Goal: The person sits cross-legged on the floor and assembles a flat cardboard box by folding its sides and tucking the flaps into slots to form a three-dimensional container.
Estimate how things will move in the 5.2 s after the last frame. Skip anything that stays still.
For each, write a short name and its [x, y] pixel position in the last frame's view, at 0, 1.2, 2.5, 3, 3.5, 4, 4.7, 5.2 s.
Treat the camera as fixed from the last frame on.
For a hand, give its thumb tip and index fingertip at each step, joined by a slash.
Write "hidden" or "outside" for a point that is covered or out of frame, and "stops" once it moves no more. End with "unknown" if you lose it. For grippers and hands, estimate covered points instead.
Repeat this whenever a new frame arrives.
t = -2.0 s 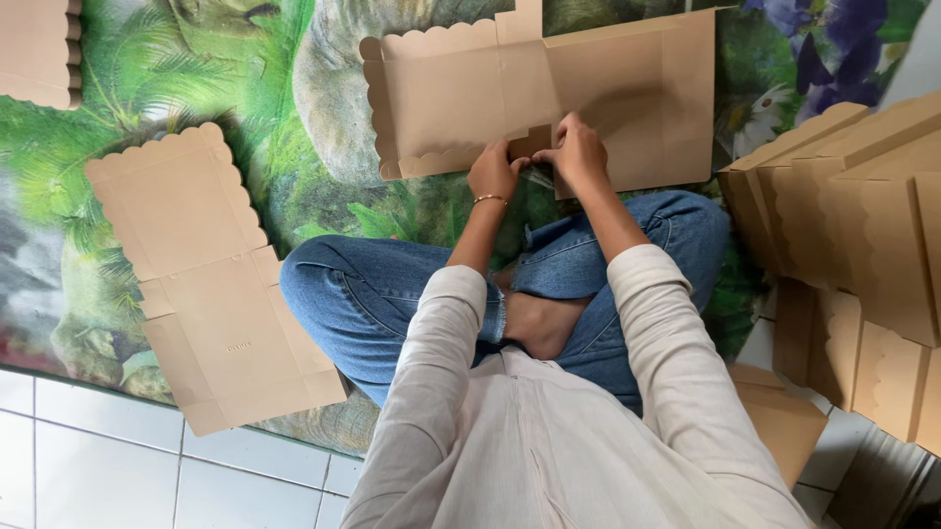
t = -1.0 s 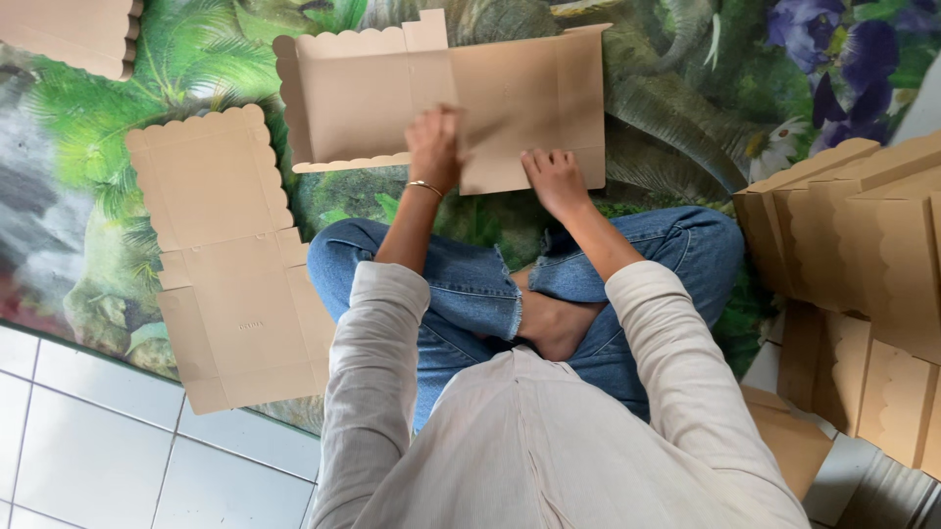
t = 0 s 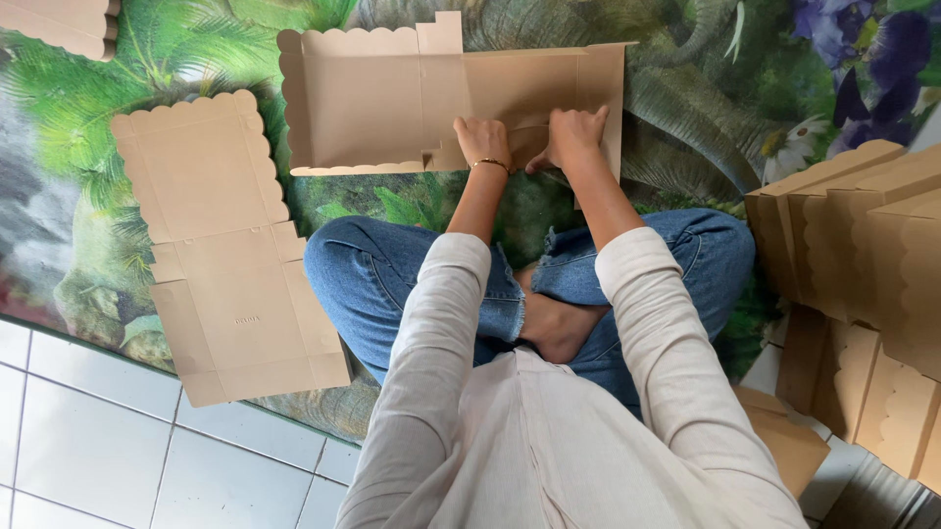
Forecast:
brown cardboard box with scalloped lid: [462, 109] [457, 140] [526, 216] [523, 174] [517, 141] [495, 127] stops
left hand: [491, 143]/[494, 148] [549, 221]/[546, 225] [418, 257]/[443, 257] [412, 234]/[462, 181] [450, 224]/[439, 191] [437, 169]/[413, 164] [484, 209]/[470, 132] [416, 202]/[429, 122]
right hand: [528, 170]/[560, 127] [642, 182]/[628, 146] [608, 233]/[612, 233] [585, 206]/[592, 189] [586, 183]/[601, 169] [563, 161]/[593, 135] [481, 190]/[495, 152] [519, 194]/[538, 140]

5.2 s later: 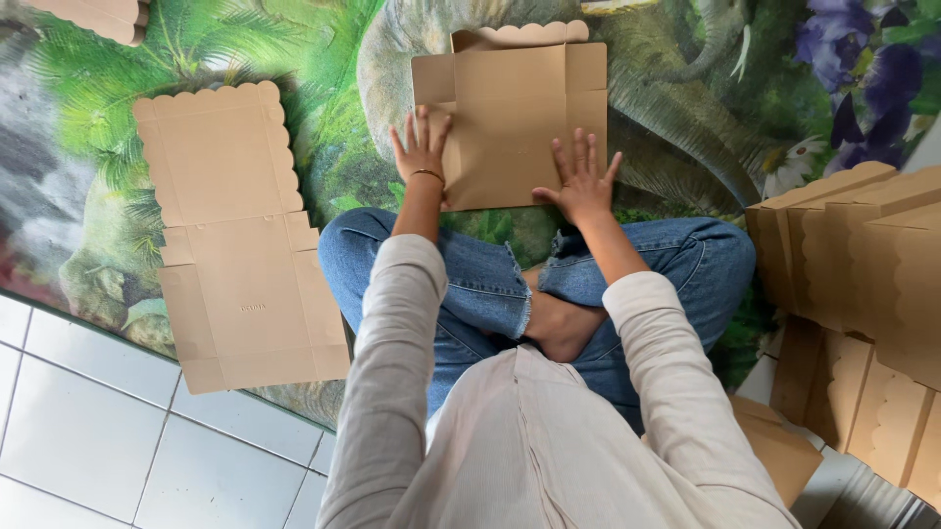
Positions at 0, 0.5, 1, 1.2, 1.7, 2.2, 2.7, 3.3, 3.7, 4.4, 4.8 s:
brown cardboard box with scalloped lid: [509, 123] [513, 120] [528, 97] [545, 119] [535, 139] [560, 98] [565, 99] [575, 106] stops
left hand: [432, 195]/[451, 117] [438, 83]/[397, 76] [420, 71]/[434, 75] [447, 145]/[459, 149] [458, 234]/[466, 242] [505, 230]/[452, 165] [482, 188]/[465, 183] [490, 199]/[477, 209] [511, 226]/[502, 207] [492, 197]/[504, 199] [523, 230]/[512, 203]
right hand: [534, 191]/[554, 140] [596, 85]/[629, 69] [646, 59]/[643, 48] [637, 147]/[638, 117] [600, 224]/[601, 195] [601, 196]/[610, 172] [519, 229]/[540, 201] [517, 233]/[521, 233] [532, 214]/[540, 226] [519, 240]/[522, 238] [529, 224]/[536, 231]

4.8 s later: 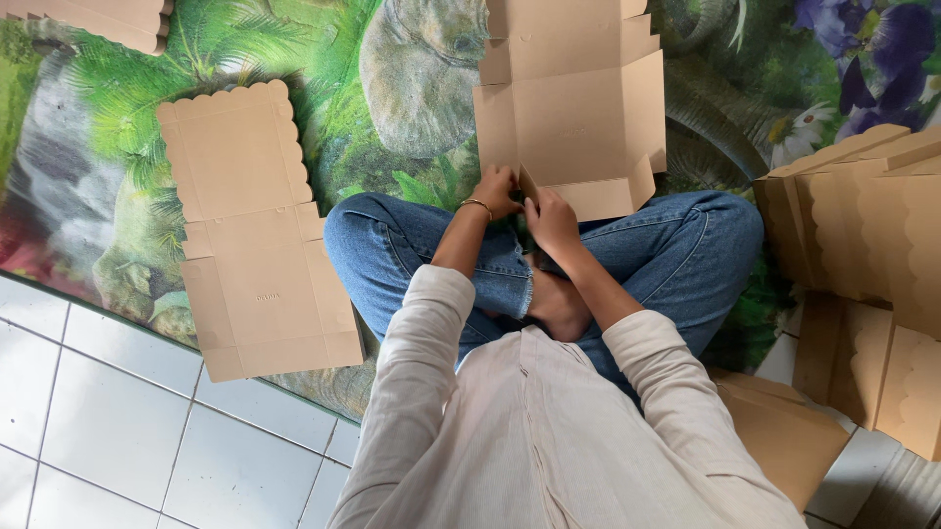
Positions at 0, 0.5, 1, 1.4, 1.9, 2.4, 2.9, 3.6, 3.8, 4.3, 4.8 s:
brown cardboard box with scalloped lid: [566, 82] [568, 80] [568, 76] [573, 66] [566, 56] [566, 56] [564, 55] [564, 61] [565, 58] [559, 56] [549, 74]
left hand: [525, 211]/[513, 184] [537, 197]/[511, 156] [501, 158]/[501, 153] [496, 159]/[485, 158] [496, 157]/[493, 148] [500, 160]/[494, 162] [509, 185]/[496, 149] [531, 222]/[498, 163] [532, 219]/[501, 152] [492, 176]/[490, 175] [489, 146]/[478, 153]
right hand: [527, 200]/[535, 207] [533, 183]/[540, 178] [634, 165]/[663, 144] [610, 172]/[620, 155] [604, 153]/[608, 149] [596, 162]/[600, 147] [588, 168]/[593, 148] [588, 172]/[592, 150] [588, 172]/[591, 150] [601, 177]/[601, 179] [592, 171]/[597, 183]

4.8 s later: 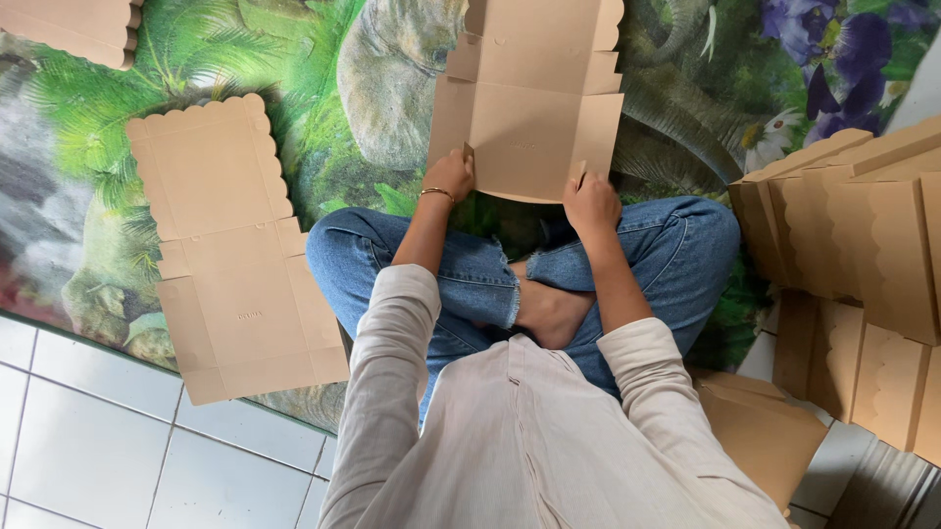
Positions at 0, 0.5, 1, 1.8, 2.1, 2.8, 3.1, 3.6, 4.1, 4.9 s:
left hand: [472, 159]/[460, 165] [534, 190]/[534, 172] [547, 184]/[538, 170] [548, 177]/[543, 180] [550, 185]/[543, 177] [544, 179]/[541, 178] [546, 178]/[541, 179] [547, 179]/[541, 174] [537, 184]/[542, 175] [540, 187]/[539, 179]
right hand: [574, 183]/[580, 194] [547, 174]/[565, 191] [552, 186]/[567, 168] [547, 181]/[543, 185] [547, 178]/[545, 185] [551, 175]/[550, 183] [554, 175]/[552, 182] [549, 179]/[550, 184] stops

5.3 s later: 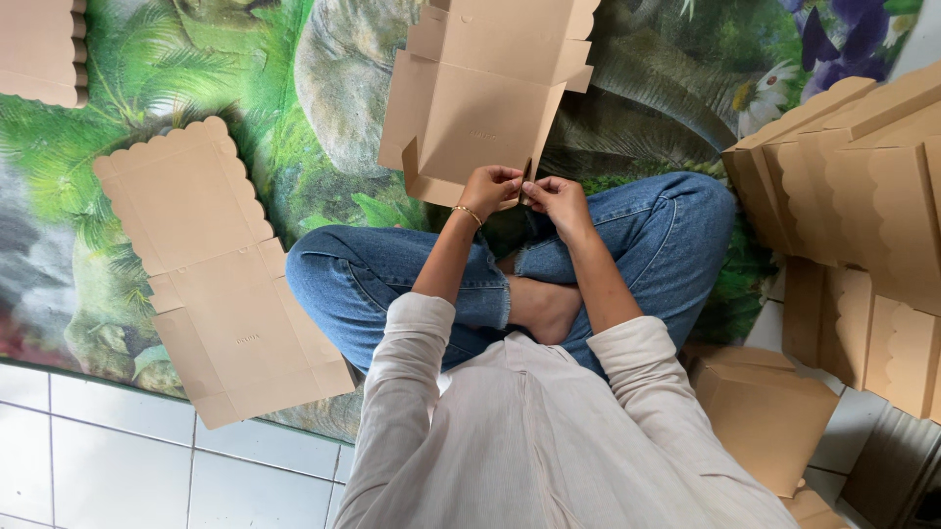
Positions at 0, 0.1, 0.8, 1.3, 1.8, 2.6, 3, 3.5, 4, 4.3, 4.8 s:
brown cardboard box with scalloped lid: [491, 76] [490, 77] [494, 91] stops
left hand: [522, 182]/[523, 173] [522, 184]/[524, 174] [427, 172]/[435, 157] [438, 190]/[429, 200] [467, 196]/[465, 199] [475, 194]/[470, 204] [475, 194]/[471, 205] [475, 195]/[471, 201] [471, 202]/[467, 198] [468, 198]/[463, 193] [477, 197]/[474, 201]
right hand: [523, 183]/[526, 187] [522, 183]/[525, 186] [559, 180]/[572, 182] [446, 216]/[455, 211] [470, 201]/[469, 201] [476, 196]/[477, 197] [471, 202]/[471, 196] [470, 204]/[474, 196] [463, 208]/[466, 199] [462, 208]/[466, 200] [471, 206]/[471, 199]

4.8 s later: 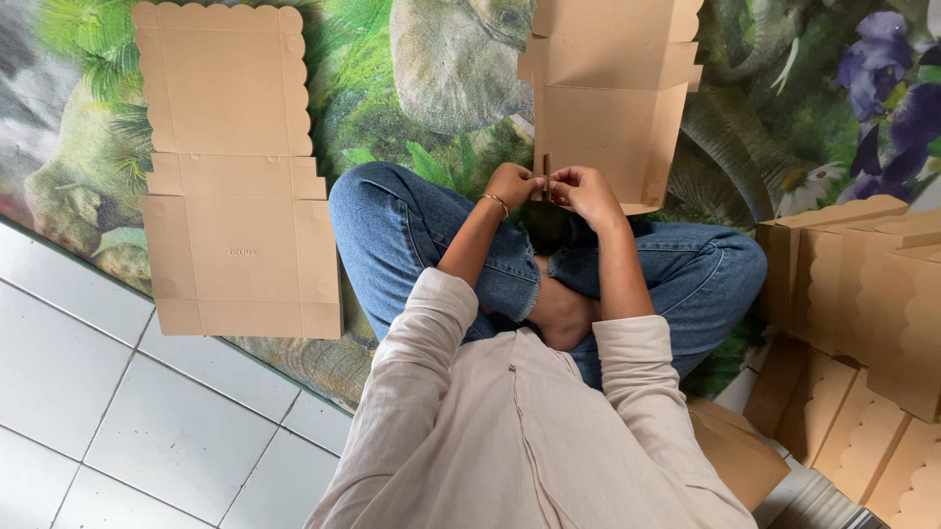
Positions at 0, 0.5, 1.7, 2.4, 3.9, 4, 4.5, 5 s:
left hand: [542, 183]/[536, 185] [546, 181]/[541, 179] [547, 182]/[533, 183] [536, 182]/[528, 186] [549, 76]/[547, 74] [548, 78]/[546, 70] [550, 89]/[550, 79] [540, 119]/[534, 115]
right hand: [549, 188]/[549, 181] [554, 182]/[553, 175] [539, 185]/[538, 176] [544, 184]/[545, 171] [645, 99]/[655, 89] [645, 102]/[648, 91] [648, 78]/[658, 90] [653, 124]/[664, 126]

